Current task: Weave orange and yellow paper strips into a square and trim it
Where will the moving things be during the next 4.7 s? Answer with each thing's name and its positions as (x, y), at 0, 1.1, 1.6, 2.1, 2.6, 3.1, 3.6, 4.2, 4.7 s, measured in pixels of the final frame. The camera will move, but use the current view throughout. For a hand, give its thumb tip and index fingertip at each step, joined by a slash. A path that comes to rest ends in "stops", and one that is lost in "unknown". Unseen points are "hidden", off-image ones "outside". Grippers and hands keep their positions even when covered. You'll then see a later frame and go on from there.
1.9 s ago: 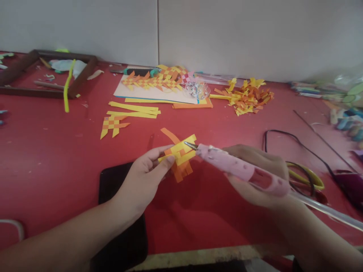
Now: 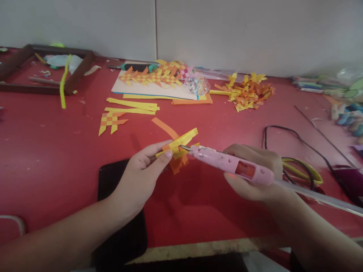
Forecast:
orange and yellow woven paper piece: (178, 147) (174, 145) (174, 145) (173, 145) (193, 174) (197, 183) (193, 180) (191, 181) (190, 180)
pink hot glue gun: (230, 164) (228, 167) (227, 166) (227, 148) (226, 137) stops
left hand: (173, 149)/(175, 139) (168, 145)/(173, 141) (166, 144)/(171, 140) (168, 145)/(172, 140) (190, 172)/(195, 164) (195, 181)/(203, 177) (191, 172)/(199, 168) stops
right hand: (229, 165)/(229, 168) (225, 167)/(223, 167) (225, 168)/(225, 168) (230, 153)/(229, 154) (244, 141)/(230, 133) (205, 166)/(206, 167) (208, 175)/(201, 176) (203, 180)/(197, 181) (202, 182)/(196, 181)

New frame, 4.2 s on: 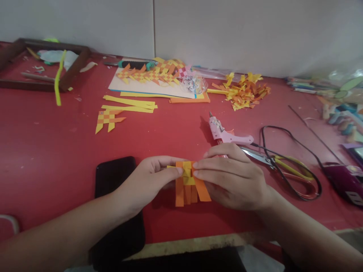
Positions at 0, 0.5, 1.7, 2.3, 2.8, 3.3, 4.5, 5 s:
orange and yellow woven paper piece: (188, 178) (187, 177) (186, 169) (186, 165) (186, 164) (186, 166) (188, 171) (184, 162)
left hand: (188, 168)/(195, 162) (191, 168)/(196, 163) (195, 180)/(189, 156) (189, 171)/(175, 141) (190, 171)/(179, 146) (192, 173)/(182, 149) (192, 176)/(187, 158) (183, 161)/(178, 145)
right hand: (201, 177)/(194, 177) (199, 179)/(194, 178) (216, 181)/(194, 173) (194, 176)/(201, 177) (194, 176)/(206, 179) (192, 175)/(202, 178) (198, 169)/(203, 175) (233, 141)/(222, 130)

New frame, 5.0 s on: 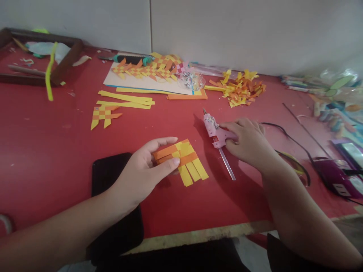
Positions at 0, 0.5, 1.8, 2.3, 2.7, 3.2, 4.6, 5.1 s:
orange and yellow woven paper piece: (182, 157) (167, 136) (167, 140) (168, 140) (174, 154) (183, 162) (181, 159) (182, 159)
pink hot glue gun: (218, 132) (224, 156) (222, 160) (230, 131) (215, 128) stops
left hand: (181, 157)/(176, 141) (167, 140)/(161, 131) (170, 145)/(165, 138) (168, 143)/(163, 137) (180, 158)/(171, 140) (192, 175)/(186, 158) (186, 161)/(180, 150) (188, 161)/(179, 148)
right hand: (230, 138)/(219, 127) (213, 160)/(212, 150) (221, 164)/(217, 162) (232, 142)/(226, 133) (246, 129)/(230, 120) (191, 173)/(197, 164) (197, 158)/(200, 156) (195, 156)/(209, 146)

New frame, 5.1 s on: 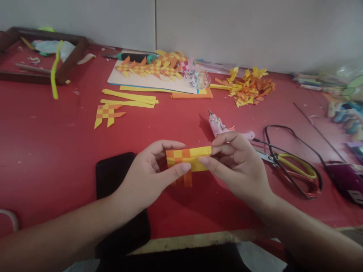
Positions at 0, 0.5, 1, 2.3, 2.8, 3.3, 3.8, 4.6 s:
orange and yellow woven paper piece: (185, 160) (181, 163) (185, 164) (194, 159) (202, 167) (196, 167) (194, 168) (197, 171)
left hand: (192, 163)/(183, 149) (189, 159)/(176, 155) (192, 163)/(176, 138) (181, 149)/(179, 138) (200, 171)/(190, 171) (195, 167)/(195, 162) (194, 169)/(194, 164) (195, 169)/(191, 170)
right hand: (200, 158)/(214, 148) (196, 164)/(213, 152) (199, 163)/(213, 150) (204, 159)/(216, 166) (209, 184)/(219, 181) (214, 179)/(224, 180) (200, 174)/(215, 165) (213, 160)/(214, 148)

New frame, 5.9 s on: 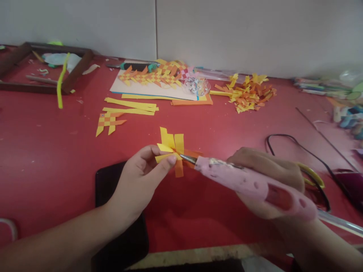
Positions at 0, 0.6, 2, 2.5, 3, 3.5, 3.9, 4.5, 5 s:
orange and yellow woven paper piece: (175, 150) (177, 150) (175, 149) (174, 148) (169, 146) (180, 160) (188, 169) (188, 174) (189, 173)
pink hot glue gun: (250, 184) (234, 182) (240, 184) (236, 181) (233, 143) (226, 143) stops
left hand: (174, 154)/(170, 153) (179, 159)/(173, 160) (175, 155)/(171, 153) (174, 156)/(170, 154) (170, 154)/(155, 158) (190, 170)/(189, 162) (196, 180)/(201, 171) (197, 181)/(202, 174) (195, 179)/(198, 174)
right hand: (227, 180)/(226, 173) (228, 170)/(226, 168) (232, 171)/(232, 171) (230, 170)/(228, 169) (242, 150)/(236, 137) (222, 167)/(216, 144) (196, 177)/(197, 181) (199, 180)/(203, 190) (201, 179)/(205, 188)

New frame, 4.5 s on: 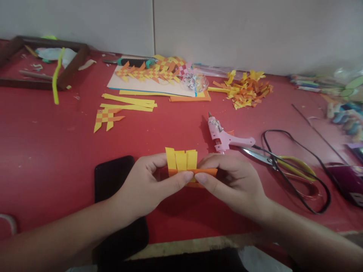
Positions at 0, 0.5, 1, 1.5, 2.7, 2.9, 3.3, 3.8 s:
orange and yellow woven paper piece: (186, 167) (187, 167) (187, 168) (188, 169) (192, 160) (203, 148) (188, 157) (186, 162)
left hand: (195, 173)/(200, 167) (193, 171)/(196, 167) (193, 173)/(192, 179) (194, 172)/(194, 174) (183, 155)/(184, 157) (163, 136)/(179, 140) (187, 161)/(181, 141) (185, 169)/(187, 146)
right hand: (197, 173)/(200, 182) (198, 172)/(203, 180) (193, 177)/(202, 186) (194, 178)/(205, 188) (210, 162)/(204, 165) (208, 166)/(203, 170) (198, 174)/(196, 177) (199, 169)/(195, 171)

